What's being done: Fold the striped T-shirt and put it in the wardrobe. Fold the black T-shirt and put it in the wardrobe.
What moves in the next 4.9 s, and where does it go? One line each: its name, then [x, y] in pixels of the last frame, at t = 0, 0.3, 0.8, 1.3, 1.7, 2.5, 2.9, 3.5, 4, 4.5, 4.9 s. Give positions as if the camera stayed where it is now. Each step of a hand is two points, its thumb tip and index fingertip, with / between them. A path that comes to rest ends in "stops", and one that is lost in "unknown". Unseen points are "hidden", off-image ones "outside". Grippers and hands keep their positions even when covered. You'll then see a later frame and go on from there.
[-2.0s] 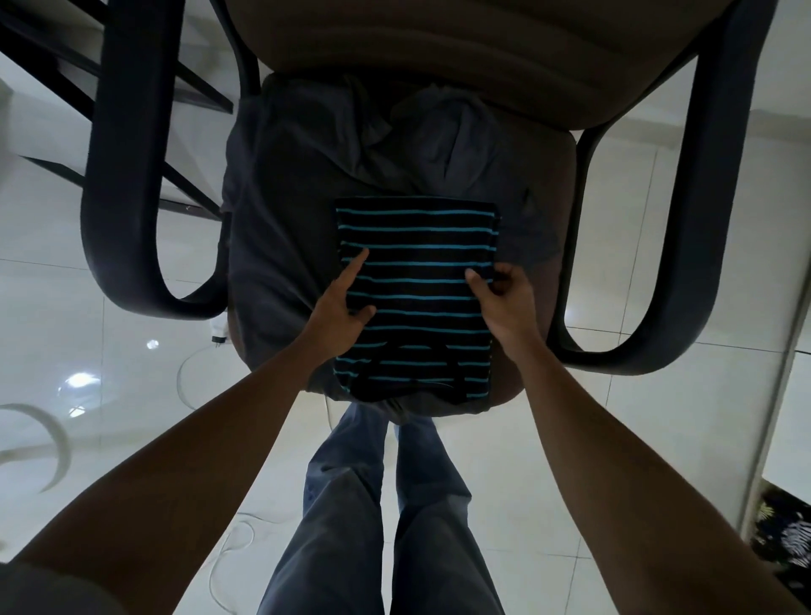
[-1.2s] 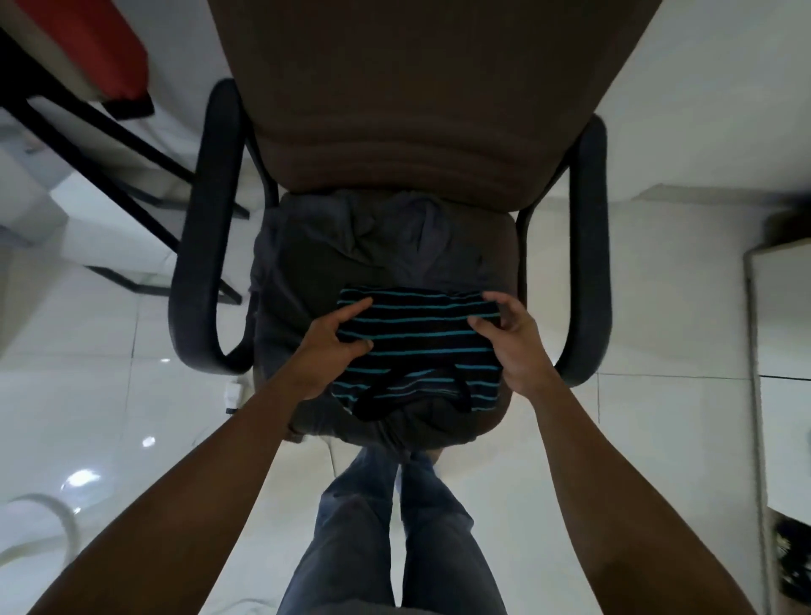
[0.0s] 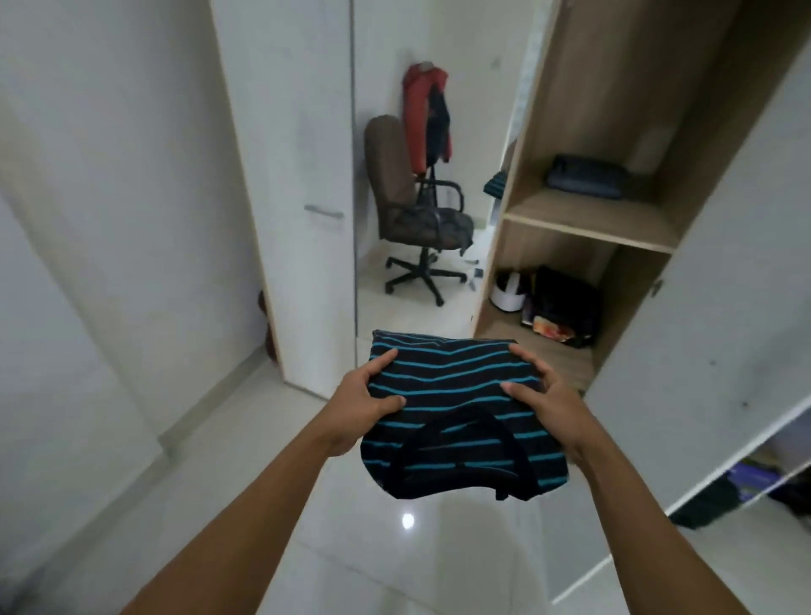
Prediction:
black and blue striped T-shirt: [459, 408] [573, 326] [602, 213] [598, 191] [597, 204] [590, 208] [595, 202] [606, 191] [606, 191] hidden hidden
left hand: [405, 401]/[398, 350] [524, 309]/[519, 271] [571, 195]/[569, 172] [571, 191]/[569, 173] [573, 201]/[562, 195] [587, 204]/[575, 189] [587, 211]/[578, 199] [568, 218]/[557, 204] [350, 335]/[324, 324] [51, 596]/outside outside
right hand: [501, 380]/[507, 343] [619, 309]/[629, 281] [642, 200]/[656, 181] [625, 194]/[632, 180] [622, 209]/[627, 205] [590, 202]/[604, 195] [597, 208]/[609, 201] [568, 191]/[572, 187] [391, 303]/[387, 298] [93, 512]/[80, 498] outside

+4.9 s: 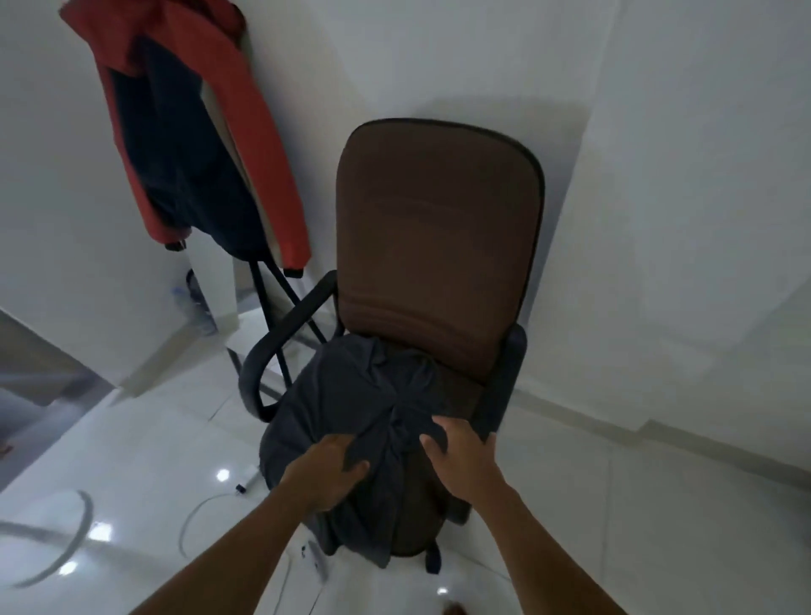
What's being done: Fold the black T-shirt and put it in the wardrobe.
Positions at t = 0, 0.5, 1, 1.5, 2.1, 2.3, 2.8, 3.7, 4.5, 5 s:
black Indonesia print T-shirt: [355, 431] [355, 431] [355, 425] [351, 427] [346, 370] [336, 323] [250, 135] outside outside outside
left hand: [372, 459]/[355, 435] [353, 361]/[345, 351] [367, 341]/[366, 332] [357, 349]/[354, 346] [334, 270]/[320, 263] [319, 203]/[298, 197] outside outside outside outside
right hand: [424, 428]/[434, 412] [397, 356]/[407, 355] [404, 355]/[412, 354] [405, 357]/[408, 357] [431, 305]/[423, 304] [449, 250]/[435, 249] outside outside unknown

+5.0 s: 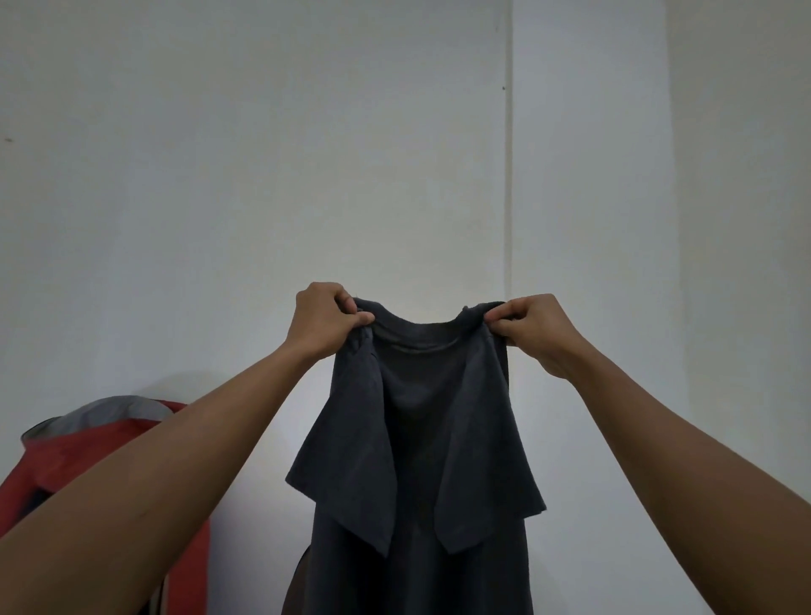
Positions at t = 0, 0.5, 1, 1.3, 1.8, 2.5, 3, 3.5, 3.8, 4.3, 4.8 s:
black Indonesia print T-shirt: [418, 495] [429, 496] [435, 516] [436, 545] outside outside outside outside outside outside outside
left hand: [371, 317]/[352, 319] [364, 318]/[361, 308] [381, 356]/[372, 324] [385, 384]/[370, 354] [376, 554]/[359, 518] outside outside outside outside outside outside
right hand: [494, 327]/[486, 322] [507, 321]/[496, 322] [483, 369]/[492, 333] [484, 390]/[488, 367] [469, 568]/[467, 535] outside outside outside outside outside outside

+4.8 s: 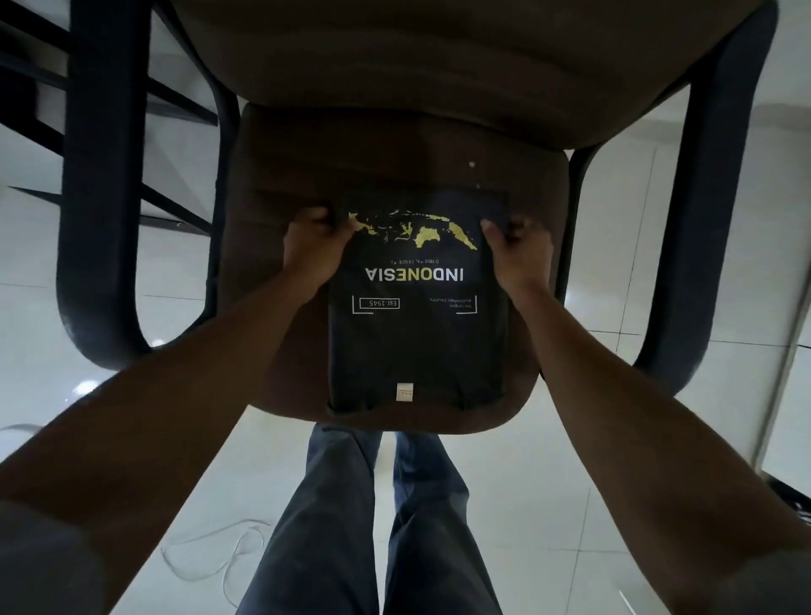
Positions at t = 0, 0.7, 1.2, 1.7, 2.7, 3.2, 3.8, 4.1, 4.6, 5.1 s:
black Indonesia print T-shirt: [417, 301] [420, 282] [420, 285] [417, 291] [460, 300] outside hidden hidden hidden outside
left hand: [356, 220]/[335, 218] [351, 196]/[332, 167] [348, 365]/[335, 352] [357, 319]/[337, 290] [381, 297]/[398, 229] outside unknown
right hand: [485, 222]/[498, 229] [498, 193]/[508, 185] [483, 356]/[495, 346] [479, 316]/[501, 284] [547, 311]/[543, 268] outside unknown

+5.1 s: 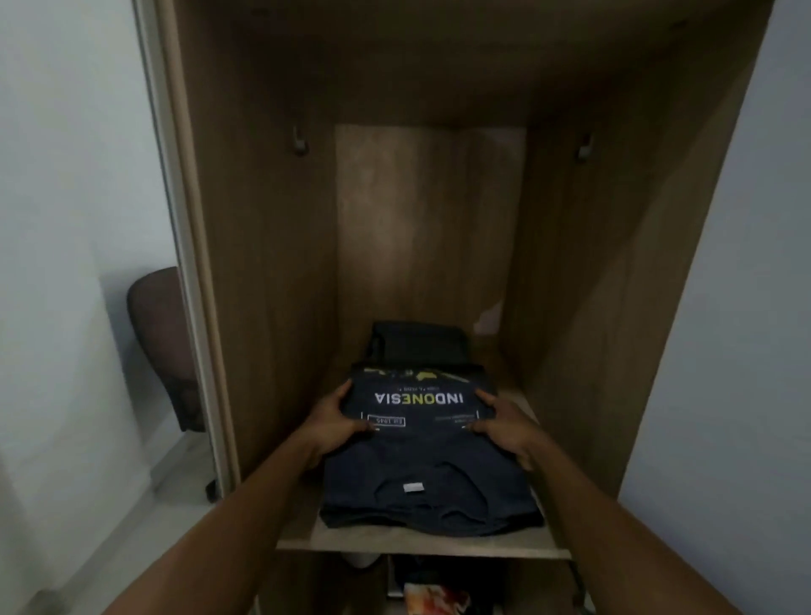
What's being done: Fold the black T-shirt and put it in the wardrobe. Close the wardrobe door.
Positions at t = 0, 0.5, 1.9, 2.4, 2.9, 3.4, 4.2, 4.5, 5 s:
black Indonesia print T-shirt: [426, 441] [424, 442] [408, 459] [426, 507] [426, 507] [426, 507] hidden hidden hidden
white wardrobe door: [735, 342] [735, 342] [735, 342] [735, 342] [735, 342] hidden hidden [541, 417] [473, 248]
left hand: [377, 429]/[354, 380] [406, 445]/[396, 385] [404, 500]/[386, 440] outside/[486, 608] unknown
right hand: [466, 426]/[470, 385] [443, 431]/[469, 389] [428, 473]/[456, 435] outside unknown

